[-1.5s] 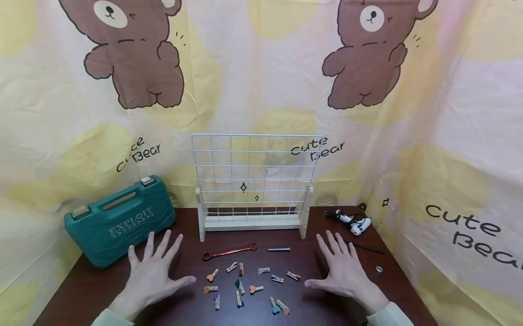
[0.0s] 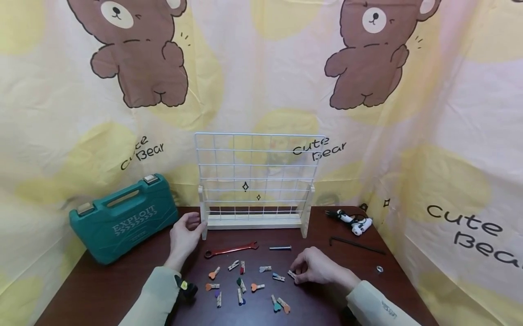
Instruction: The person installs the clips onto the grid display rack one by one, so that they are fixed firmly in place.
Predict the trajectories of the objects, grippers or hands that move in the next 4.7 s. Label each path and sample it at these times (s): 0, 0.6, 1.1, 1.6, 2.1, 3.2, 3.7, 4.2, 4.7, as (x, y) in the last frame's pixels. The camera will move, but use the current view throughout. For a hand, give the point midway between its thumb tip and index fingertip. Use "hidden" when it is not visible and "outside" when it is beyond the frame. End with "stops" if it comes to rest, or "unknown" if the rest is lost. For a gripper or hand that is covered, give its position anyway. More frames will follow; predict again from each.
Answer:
orange heart clip: (293, 274) (291, 258) (272, 198) (224, 135) (200, 126) stops
pale blue heart clip: (266, 269) (266, 269) (266, 269) (266, 269) (266, 269) (266, 269) (265, 268) (261, 262) (244, 190)
right hand: (297, 279) (297, 259) (275, 197) (226, 132) (201, 122) (269, 212) (266, 264) (264, 262) (244, 188)

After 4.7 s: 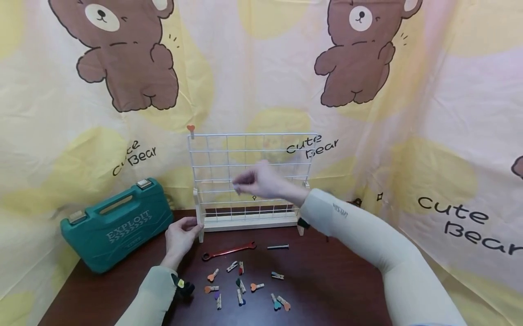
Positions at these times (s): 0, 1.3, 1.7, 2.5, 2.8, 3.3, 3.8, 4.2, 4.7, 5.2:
pale blue heart clip: (238, 190) (201, 132) stops
bright blue heart clip: (277, 275) (277, 275) (277, 275) (274, 273) (271, 254) (246, 191) (215, 125) (212, 132) stops
right hand: (238, 189) (222, 133) (261, 223) (277, 275) (272, 257) (246, 193) (217, 124) (213, 129) (243, 167) (278, 265)

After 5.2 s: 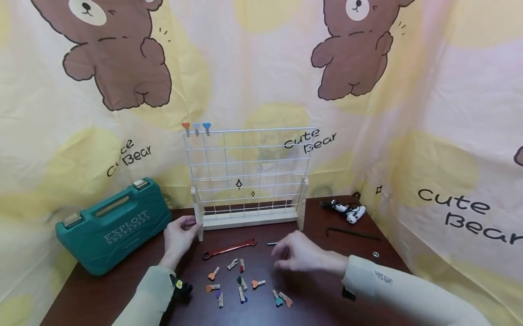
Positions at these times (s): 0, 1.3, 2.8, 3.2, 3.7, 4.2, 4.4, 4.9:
salmon heart clip: (286, 299) (249, 175) (218, 128) stops
orange heart clip: (258, 283) (258, 283) (258, 283) (258, 283) (260, 267) (248, 194) (238, 153) (229, 126)
right hand: (278, 263) (252, 174) (262, 208) (262, 271) (265, 270) (250, 196) (241, 154) (232, 123)

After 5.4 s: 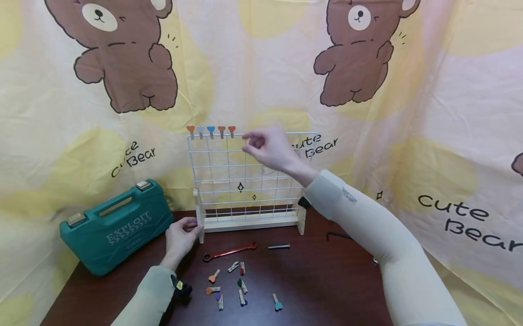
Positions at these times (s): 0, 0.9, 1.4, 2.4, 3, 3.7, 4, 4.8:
teal heart clip: (277, 303) (277, 303) (275, 306) (252, 147) (240, 132) stops
red heart clip: (242, 269) (242, 269) (242, 269) (242, 269) (242, 269) (242, 269) (243, 269) (249, 248)
right hand: (246, 145) (278, 301) (276, 307) (254, 147) (242, 127) (249, 223) (247, 261) (254, 252)

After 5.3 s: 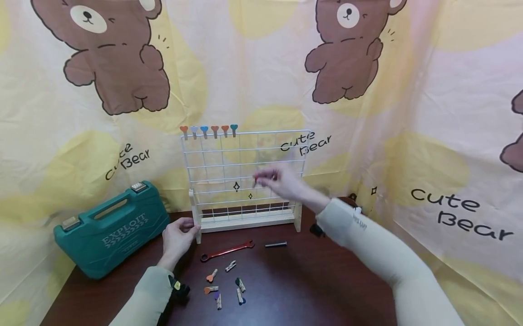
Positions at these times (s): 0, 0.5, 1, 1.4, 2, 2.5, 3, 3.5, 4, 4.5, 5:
red heart clip: (255, 182) (246, 125) (245, 129) stops
dark green heart clip: (239, 284) (239, 284) (239, 284) (239, 284) (240, 283) (241, 269) (258, 165) (255, 128) stops
right hand: (258, 181) (250, 124) (246, 127) (246, 158) (241, 277) (244, 270) (260, 163) (258, 125) (265, 142) (250, 249) (246, 302)

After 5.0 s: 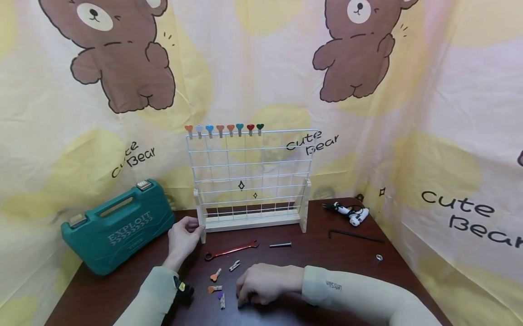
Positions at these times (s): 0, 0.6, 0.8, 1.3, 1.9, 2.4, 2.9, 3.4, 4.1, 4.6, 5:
navy heart clip: (244, 299) (248, 290) (251, 275) (254, 266) (274, 186) (278, 124) (270, 128) stops
pale wooden clip: (235, 265) (235, 265) (235, 265) (235, 265) (235, 265) (235, 265) (235, 265) (235, 265) (233, 265) (263, 221) (280, 145)
right hand: (249, 304) (251, 293) (253, 280) (257, 269) (279, 187) (285, 124) (271, 124) (253, 199) (241, 266) (266, 223) (283, 142)

